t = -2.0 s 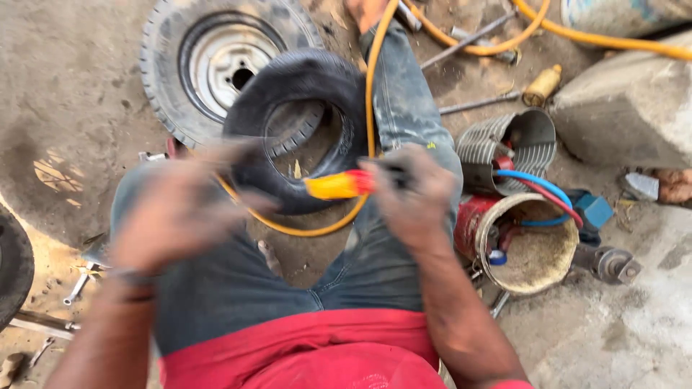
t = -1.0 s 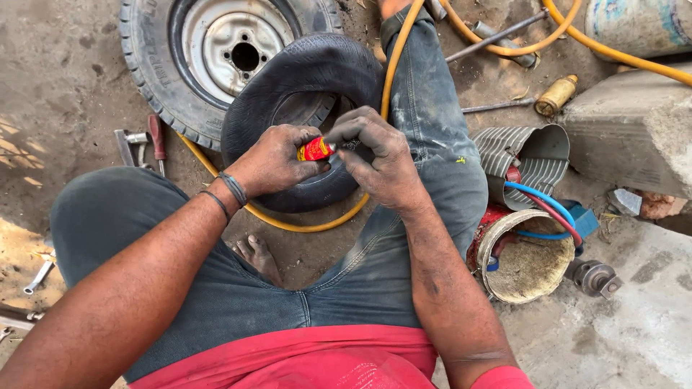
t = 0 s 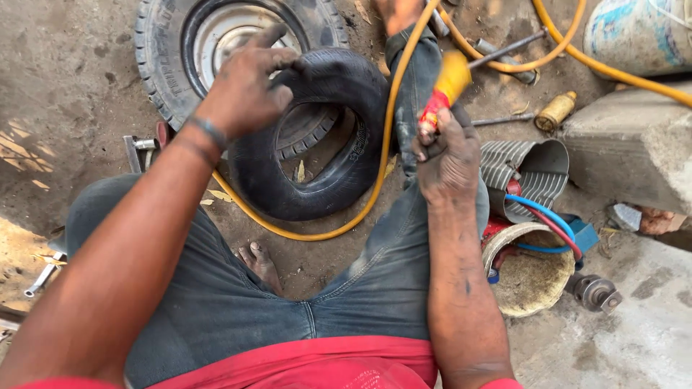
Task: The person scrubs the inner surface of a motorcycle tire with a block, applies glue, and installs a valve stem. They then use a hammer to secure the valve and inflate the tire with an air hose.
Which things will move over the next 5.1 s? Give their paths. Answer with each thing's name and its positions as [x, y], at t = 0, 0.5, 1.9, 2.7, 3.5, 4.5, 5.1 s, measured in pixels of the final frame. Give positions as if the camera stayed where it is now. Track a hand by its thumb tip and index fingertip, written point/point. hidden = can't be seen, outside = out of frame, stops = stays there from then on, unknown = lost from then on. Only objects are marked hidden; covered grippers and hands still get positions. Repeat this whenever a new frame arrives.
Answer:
red and yellow glue tube: [444, 92] [344, 39] [291, 37] [318, 84] [269, 61] [258, 56] [258, 52]
left hand: [282, 88]/[304, 55] [273, 94]/[305, 64] [289, 62]/[283, 32] [301, 101]/[311, 71] [276, 99]/[278, 78] [269, 94]/[274, 77] [270, 91]/[273, 77]
right hand: [439, 112]/[436, 93] [336, 42]/[339, 42] [380, 89]/[371, 72] [347, 84]/[347, 43] [270, 150]/[296, 141] [265, 153]/[297, 146] [260, 144]/[296, 140]

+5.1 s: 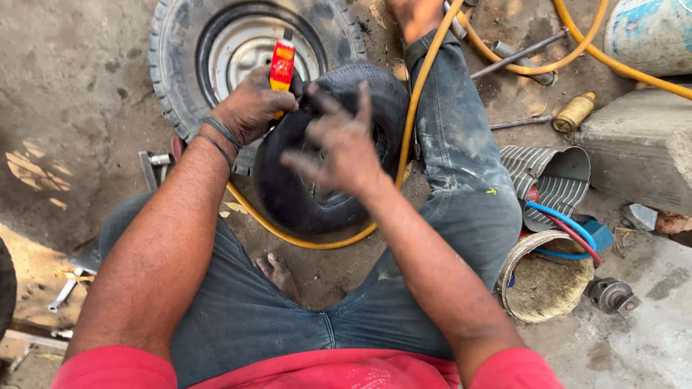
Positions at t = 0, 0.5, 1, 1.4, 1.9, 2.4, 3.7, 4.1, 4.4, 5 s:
red and yellow glue tube: [281, 67] [279, 67] [277, 65] [275, 65] [271, 66] [265, 111] [256, 91] [268, 106] [279, 111] [313, 132]
left hand: [293, 106]/[296, 91] [292, 106]/[295, 90] [292, 104]/[296, 89] [289, 104]/[291, 88] [288, 104]/[290, 89] [275, 131]/[273, 122] [259, 113]/[257, 107] [267, 127]/[266, 121] [282, 129]/[280, 125] [314, 142]/[314, 142]
right hand: [287, 163]/[321, 156] [287, 172]/[320, 164] [288, 179]/[317, 163] [281, 174]/[316, 160] [279, 197]/[304, 173] [317, 121]/[334, 97] [510, 254]/[518, 251] [475, 243]/[488, 238] [474, 268]/[487, 262] [512, 233]/[508, 231]

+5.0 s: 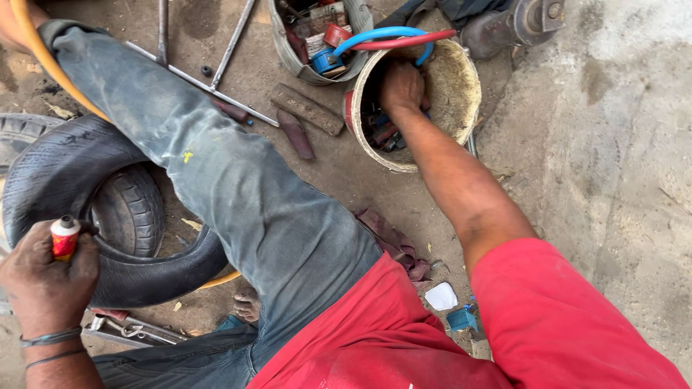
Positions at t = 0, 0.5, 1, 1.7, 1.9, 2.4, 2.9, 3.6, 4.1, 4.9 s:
red and yellow glue tube: [64, 239] [81, 230] [308, 174] hidden hidden hidden hidden hidden hidden hidden
small round tire patch: hidden hidden [450, 102] [309, 264] [142, 209] [27, 220] [47, 217] [20, 216] [22, 219] [12, 223]
left hand: [80, 240]/[78, 242] [95, 227]/[85, 226] [282, 203]/[287, 157] [112, 284]/[97, 273] [107, 254]/[101, 245] [23, 233]/[38, 231] [40, 225]/[52, 227] [17, 230]/[34, 224] [25, 235]/[32, 222] [0, 241]/outside
right hand: [387, 64]/[386, 65] [380, 67]/[383, 69] [455, 102]/[463, 85] [313, 252]/[306, 246] [144, 202]/[138, 196] [43, 216]/[33, 198] [24, 190]/outside [41, 221]/[22, 208] [31, 224]/[20, 213] [32, 222]/[29, 211]

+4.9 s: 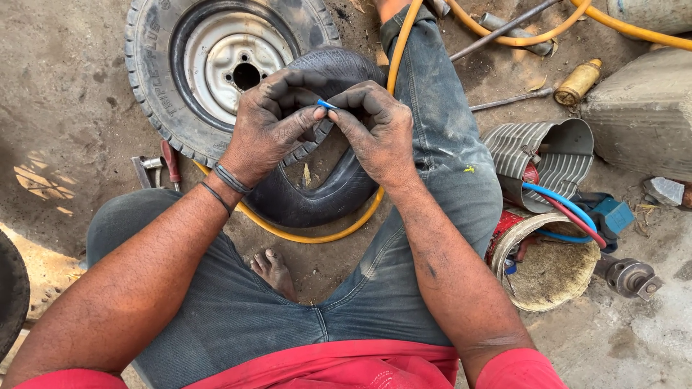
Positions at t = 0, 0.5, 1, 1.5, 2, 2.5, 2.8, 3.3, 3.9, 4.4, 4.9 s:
small round tire patch: [325, 105] [323, 103] [327, 112] [331, 117] [332, 107] [336, 117] [335, 114] [331, 111] [333, 113] [371, 75] [345, 85]
blue patch backing film: hidden hidden hidden hidden hidden hidden hidden hidden [327, 113] [348, 208] [365, 202]
left hand: [320, 112]/[319, 90] [321, 111]/[317, 104] [326, 121]/[324, 109] [331, 127]/[325, 117] [325, 107]/[328, 108] [330, 119]/[330, 115] [329, 114]/[324, 104] [327, 111]/[325, 105] [325, 111]/[324, 108] [336, 229]/[330, 212] [284, 101]/[306, 82]
right hand: [329, 113]/[335, 107] [327, 116]/[334, 109] [340, 118]/[340, 111] [343, 124]/[348, 125] [395, 87]/[387, 93] [344, 117]/[347, 116] [341, 115]/[343, 114] [334, 112]/[335, 110] [341, 111]/[342, 114] [380, 79]/[379, 78] [351, 88]/[357, 84]

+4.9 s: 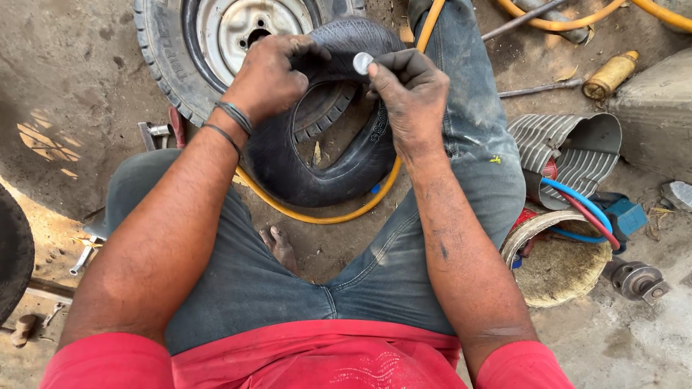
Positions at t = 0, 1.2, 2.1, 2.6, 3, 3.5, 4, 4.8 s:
small round tire patch: [363, 64] [410, 50] [393, 55] [313, 77] [310, 74] [298, 68] [293, 72] [291, 74]
left hand: [297, 77]/[322, 58] [298, 91]/[326, 34] [296, 86]/[315, 60] [295, 84]/[312, 75] [311, 75]/[310, 76] [305, 69]/[297, 69] [296, 77]/[299, 71] [289, 67]/[293, 72]
right hand: [370, 68]/[376, 64] [419, 55]/[421, 51] [402, 63]/[403, 54] [322, 77]/[322, 75] [320, 73]/[321, 74] [359, 55]/[358, 64] [363, 50]/[361, 60] [361, 49]/[358, 59]

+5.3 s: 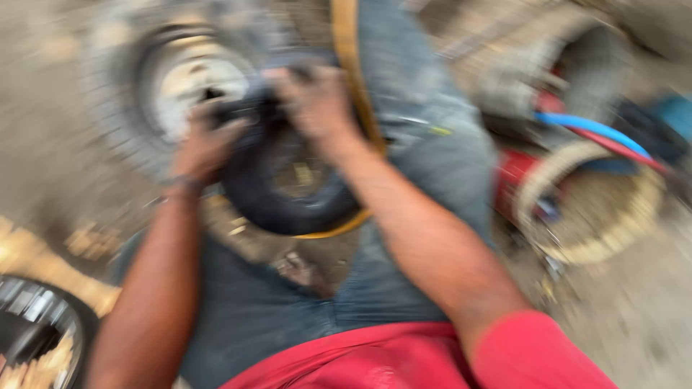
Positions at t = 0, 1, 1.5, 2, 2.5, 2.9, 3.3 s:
black rubber inner tube: [294, 146] [278, 141] [273, 122] [261, 114] [242, 96] [263, 113] [247, 120]
small round tire patch: [235, 118] [223, 122] [210, 109] [190, 125] hidden hidden hidden
worn wooden block: hidden [463, 138] [521, 129] [200, 106] [258, 94] [229, 100] hidden
left hand: [244, 118]/[223, 98] [214, 121]/[217, 130] [205, 95]/[218, 107] [162, 102]/[191, 99] [140, 89]/[119, 84] [208, 116]/[201, 92] [176, 95]/[150, 75]
right hand: [270, 73]/[272, 77] [454, 152]/[479, 139] [547, 158]/[559, 137] [243, 94]/[230, 86] [277, 80]/[280, 82] [248, 103]/[240, 91] [245, 74]/[226, 69]

